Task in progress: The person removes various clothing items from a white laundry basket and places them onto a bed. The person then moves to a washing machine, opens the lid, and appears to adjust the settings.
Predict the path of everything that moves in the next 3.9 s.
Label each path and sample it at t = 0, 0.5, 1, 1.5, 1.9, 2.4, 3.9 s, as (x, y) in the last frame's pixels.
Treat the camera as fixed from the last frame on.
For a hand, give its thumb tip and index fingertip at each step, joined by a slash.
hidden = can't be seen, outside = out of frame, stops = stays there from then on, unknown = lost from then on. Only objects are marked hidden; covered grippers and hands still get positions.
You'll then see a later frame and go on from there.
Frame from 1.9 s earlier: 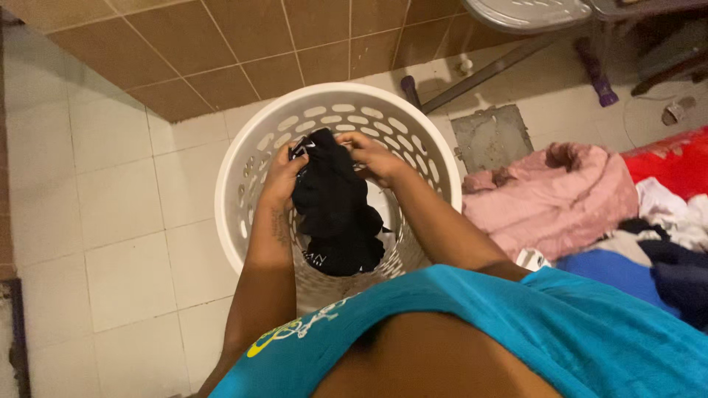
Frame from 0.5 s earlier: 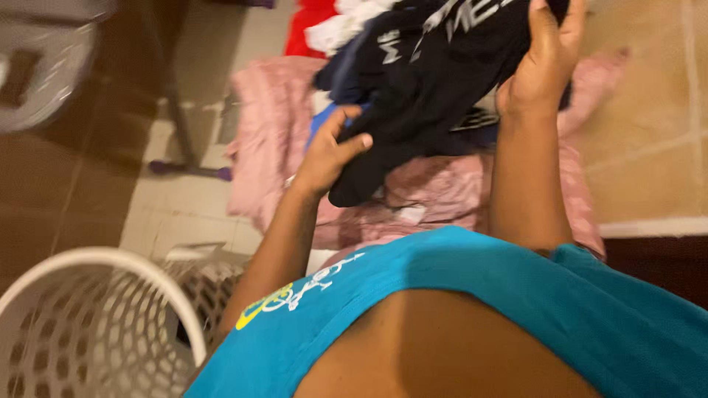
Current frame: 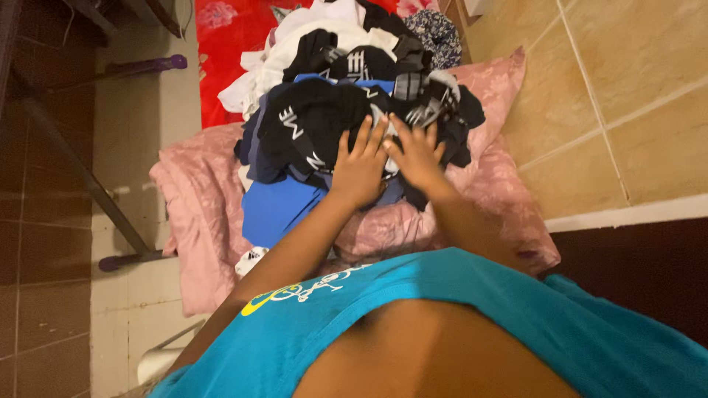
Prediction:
black underwear with lettered waistband: (337, 127) (327, 131) (344, 112) stops
left hand: (386, 182)/(391, 138) (381, 193)/(393, 154) (267, 297)/(249, 274) outside outside outside outside
right hand: (386, 146)/(393, 115) (390, 130)/(389, 109) (226, 271)/(203, 253) outside outside outside outside

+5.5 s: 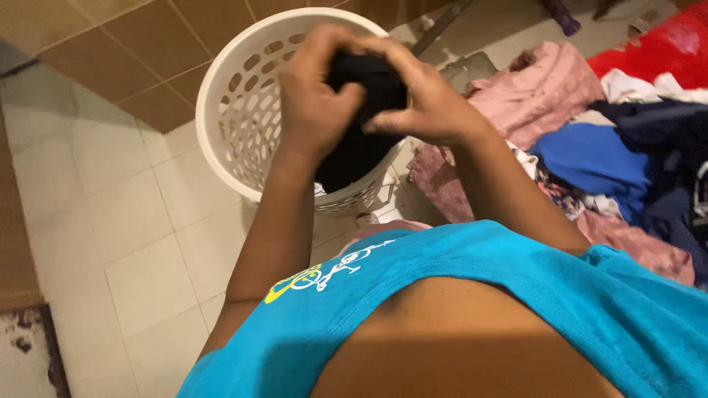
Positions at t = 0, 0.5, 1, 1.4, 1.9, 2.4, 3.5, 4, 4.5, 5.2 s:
black underwear with lettered waistband: (683, 128) (683, 128) hidden hidden hidden hidden outside outside outside hidden
plain black garment: (360, 116) (606, 133) outside outside outside outside outside outside outside hidden
left hand: (345, 83)/(342, 59) (451, 183)/(465, 154) (588, 72)/(619, 55) outside outside outside outside outside (540, 234)/(553, 210) (360, 136)/(359, 126)

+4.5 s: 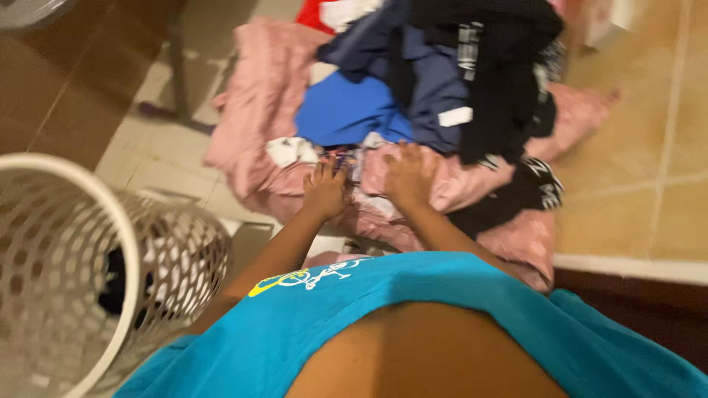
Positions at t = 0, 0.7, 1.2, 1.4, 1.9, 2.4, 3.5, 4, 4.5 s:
white garment: (159, 281) (159, 281) (159, 281) (159, 281) (159, 281) (175, 284) (142, 258) (79, 259) (14, 256)
left hand: (348, 198)/(343, 171) (88, 277)/(85, 264) (69, 284)/(60, 274) (57, 265)/(57, 261) (149, 293)/(127, 307) (160, 295)/(150, 312) (170, 272)/(177, 274) (95, 267)/(102, 257) (47, 286)/(46, 279)
right hand: (386, 177)/(394, 152) (58, 254)/(39, 247) (60, 251)/(63, 250) (93, 246)/(98, 241) (136, 242)/(122, 233) (177, 269)/(166, 263) (137, 241)/(148, 236) (98, 249)/(111, 259) (62, 230)/(58, 226)

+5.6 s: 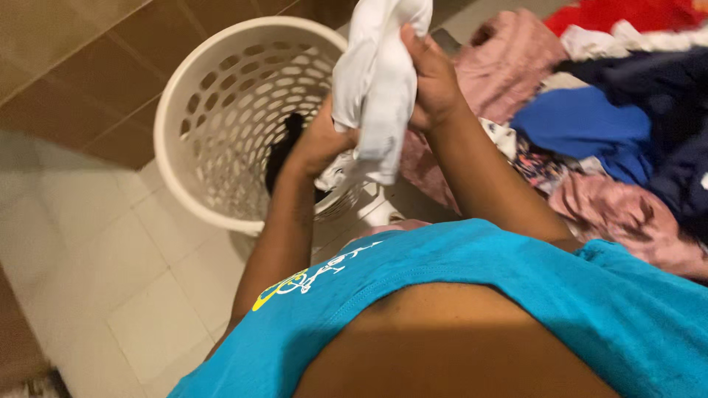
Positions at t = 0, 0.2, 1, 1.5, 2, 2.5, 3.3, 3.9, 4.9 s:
white garment: (374, 88) (405, 82) (688, 98) (667, 134) (661, 134) (654, 134) stops
left hand: (357, 121)/(349, 83) (385, 100)/(387, 76) (702, 59)/outside (657, 163)/(707, 116) (574, 177)/(597, 156) (481, 129)/(482, 115) (296, 143)/(291, 142) (298, 170)/(293, 175) (306, 196)/(303, 201)
right hand: (407, 34)/(378, 27) (496, 17)/(455, 6) outside (702, 143)/outside (702, 145)/outside (490, 116)/(486, 96) (301, 150)/(292, 138) (311, 141)/(306, 134) (339, 177)/(327, 175)

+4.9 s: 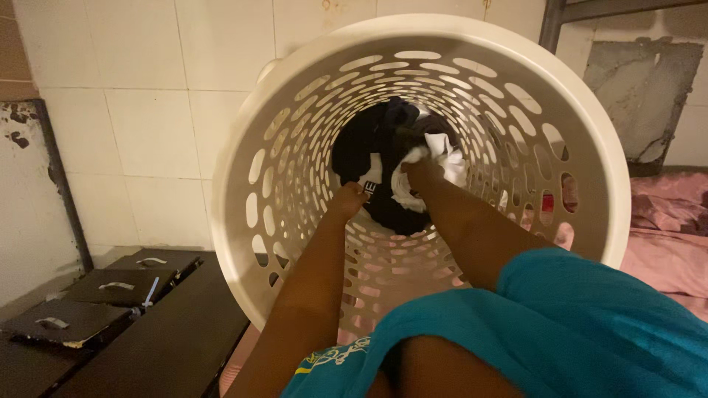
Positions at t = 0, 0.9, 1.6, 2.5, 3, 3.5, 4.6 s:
white garment: (431, 168) (381, 199) outside outside outside outside outside
left hand: (367, 195)/(360, 190) (356, 162)/(352, 134) outside outside outside outside outside/(610, 387)
right hand: (416, 197)/(406, 174) (385, 180)/(366, 146) (442, 357)/(451, 336) outside outside outside outside

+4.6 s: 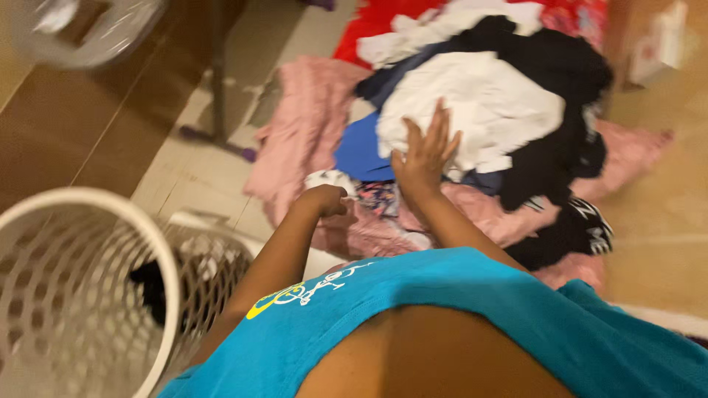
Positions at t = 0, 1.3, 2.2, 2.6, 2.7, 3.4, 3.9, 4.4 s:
white garment: (465, 111) hidden hidden hidden hidden hidden (413, 138) (413, 138)
bunch of black, brown and white socks: hidden hidden (203, 291) (217, 303) (214, 301) (85, 301) (50, 306) (183, 210)
left hand: (346, 206)/(347, 192) (117, 299)/(117, 303) (193, 318)/(190, 324) (191, 318)/(190, 325) (188, 318)/(187, 324) (70, 315)/(91, 295) outside (105, 247)/(103, 218)
right hand: (394, 153)/(405, 121) (146, 297)/(141, 289) (198, 311)/(192, 285) (232, 308)/(230, 294) (227, 304)/(227, 293) (67, 291)/(71, 294) (63, 305)/(54, 294) (211, 193)/(199, 186)

